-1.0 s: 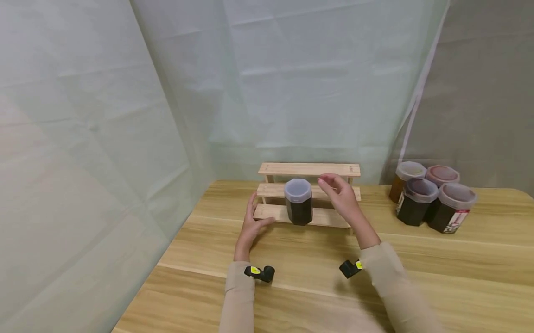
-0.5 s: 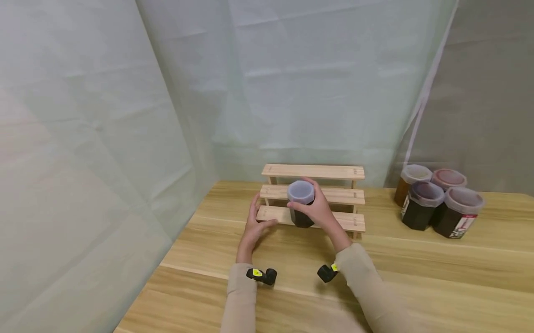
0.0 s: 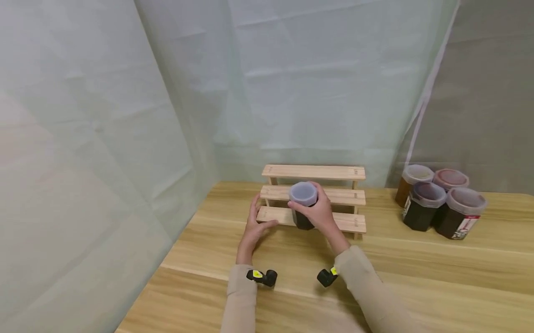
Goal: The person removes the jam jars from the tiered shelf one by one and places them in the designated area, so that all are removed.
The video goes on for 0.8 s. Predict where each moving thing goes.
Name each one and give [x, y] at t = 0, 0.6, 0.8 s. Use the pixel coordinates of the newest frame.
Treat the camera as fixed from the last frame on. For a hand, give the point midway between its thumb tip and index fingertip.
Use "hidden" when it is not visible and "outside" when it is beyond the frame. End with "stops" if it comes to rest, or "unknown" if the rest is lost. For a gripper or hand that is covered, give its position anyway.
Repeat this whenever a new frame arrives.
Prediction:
dark jam jar with pale blue lid: [304, 205] [321, 191] hidden
right hand: [290, 193] [308, 176] unknown

